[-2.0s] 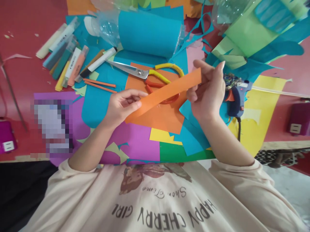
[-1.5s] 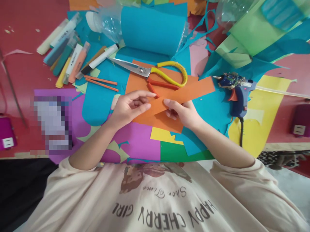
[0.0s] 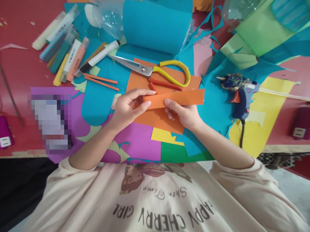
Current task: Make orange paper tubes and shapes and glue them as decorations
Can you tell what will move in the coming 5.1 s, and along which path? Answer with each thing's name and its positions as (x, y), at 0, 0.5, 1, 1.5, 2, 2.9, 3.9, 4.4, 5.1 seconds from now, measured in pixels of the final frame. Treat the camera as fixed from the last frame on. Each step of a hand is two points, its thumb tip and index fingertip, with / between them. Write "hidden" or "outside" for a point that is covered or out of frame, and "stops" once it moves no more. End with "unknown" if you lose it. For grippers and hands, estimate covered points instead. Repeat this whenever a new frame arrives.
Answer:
left hand: (152, 102)/(153, 93) (153, 102)/(155, 93) (153, 101)/(153, 93) (149, 97)/(149, 91) (148, 97)/(149, 92) (149, 99)/(149, 91) (146, 95)/(140, 84) (143, 95)/(139, 81) (146, 97)/(142, 83)

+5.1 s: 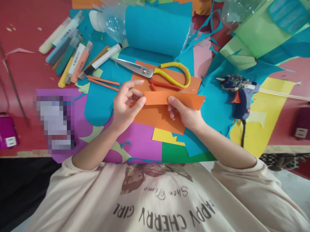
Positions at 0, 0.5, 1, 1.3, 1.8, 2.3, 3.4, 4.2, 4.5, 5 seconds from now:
orange paper strip: (174, 97) (174, 97) (174, 98) (174, 99) (172, 102) (167, 95) (165, 101) (158, 109) (159, 109) (159, 107)
left hand: (147, 98)/(143, 84) (150, 97)/(143, 87) (152, 99)/(139, 111) (151, 99)/(138, 112) (151, 105)/(145, 117) (150, 98)/(139, 116) (152, 104)/(142, 118) (160, 111)/(141, 120) (154, 106)/(151, 106) (155, 109)/(157, 99)
right hand: (169, 96)/(171, 112) (168, 96)/(171, 111) (168, 96)/(171, 112) (168, 97)/(171, 111) (166, 100)/(170, 113) (166, 101)/(165, 108) (170, 98)/(167, 109) (168, 101)/(168, 111) (167, 102)/(167, 110) (166, 104)/(168, 109)

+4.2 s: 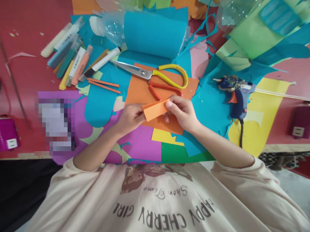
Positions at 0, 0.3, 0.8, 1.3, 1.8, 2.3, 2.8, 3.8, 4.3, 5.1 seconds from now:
left hand: (159, 112)/(140, 120) (153, 107)/(150, 107) (154, 110)/(155, 100) (153, 106)/(155, 101) (152, 105)/(154, 101) (151, 105)/(155, 101) (152, 104)/(155, 101) (152, 105)/(156, 103) (156, 109)/(161, 104) (152, 104)/(159, 101)

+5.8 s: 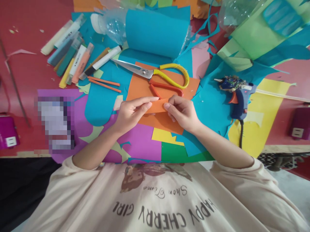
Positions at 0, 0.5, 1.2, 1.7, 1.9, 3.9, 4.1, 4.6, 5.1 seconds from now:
orange paper strip: (156, 106) (157, 108) (159, 114) (161, 119) (157, 114) (150, 108) stops
scissors with yellow and red handles: (152, 74) (152, 74) (152, 74) (152, 74) (152, 74) hidden (188, 131) (185, 130) (184, 130)
left hand: (153, 102)/(158, 99) (154, 105)/(158, 101) (154, 108)/(155, 109) (155, 117)/(160, 119) (152, 106)/(157, 91) (158, 109)/(159, 117) (157, 109)/(159, 117) (157, 110)/(159, 121) (158, 110)/(158, 122)
right hand: (163, 104)/(170, 113) (163, 106)/(173, 118) (169, 105)/(169, 117) (163, 106)/(163, 108) (163, 105)/(166, 110) unknown

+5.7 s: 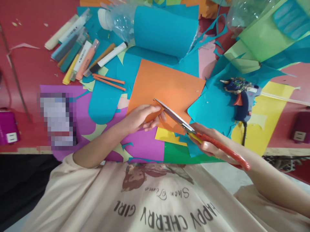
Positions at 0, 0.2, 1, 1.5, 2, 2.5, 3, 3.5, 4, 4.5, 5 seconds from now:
orange paper strip: (154, 111) (154, 112) (153, 113) (153, 113) (152, 113) (152, 106) (153, 105) (161, 109) (167, 101) (167, 98) (157, 99)
scissors with yellow and red handles: (190, 130) (190, 130) (190, 130) (190, 130) (190, 130) (189, 92) (160, 70) stops
left hand: (161, 107)/(164, 121) (160, 107)/(165, 120) (159, 106)/(165, 121) (158, 105)/(163, 122) (158, 104)/(163, 121) (156, 102)/(166, 105) (157, 99)/(168, 97) (165, 106)/(173, 94) (164, 101)/(156, 105) (162, 95)/(151, 101) (159, 94)/(148, 95)
right hand: (198, 147)/(193, 142) (196, 147)/(192, 141) (199, 147)/(195, 143) (200, 148)/(191, 141) (196, 149)/(189, 140) (192, 104)/(187, 92) (169, 78)/(162, 72) (165, 105)/(167, 108) (171, 97)/(173, 101) (172, 96)/(174, 102) (166, 116)/(162, 117)

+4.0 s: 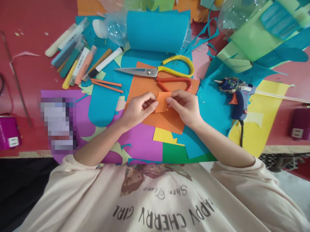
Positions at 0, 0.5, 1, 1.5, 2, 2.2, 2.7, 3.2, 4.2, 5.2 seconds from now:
orange paper strip: (163, 102) (162, 99) (153, 101) (153, 105) (151, 99) (151, 99) (149, 100) (149, 104) (151, 106) (151, 105)
left hand: (160, 103)/(153, 106) (158, 96)/(148, 102) (155, 95)/(145, 97) (156, 100)/(146, 96) (148, 95)/(138, 84) (148, 97)/(136, 81) (145, 95)/(132, 79) (141, 89)/(145, 85) (152, 103)/(154, 88) (154, 104)/(154, 85)
right hand: (165, 98)/(169, 102) (167, 98)/(170, 103) (162, 117)/(159, 118) (163, 112)/(154, 114) (159, 113)/(164, 119) (160, 112)/(162, 106) (160, 127)/(156, 122) (161, 125)/(153, 125) (159, 83)/(156, 72) unknown

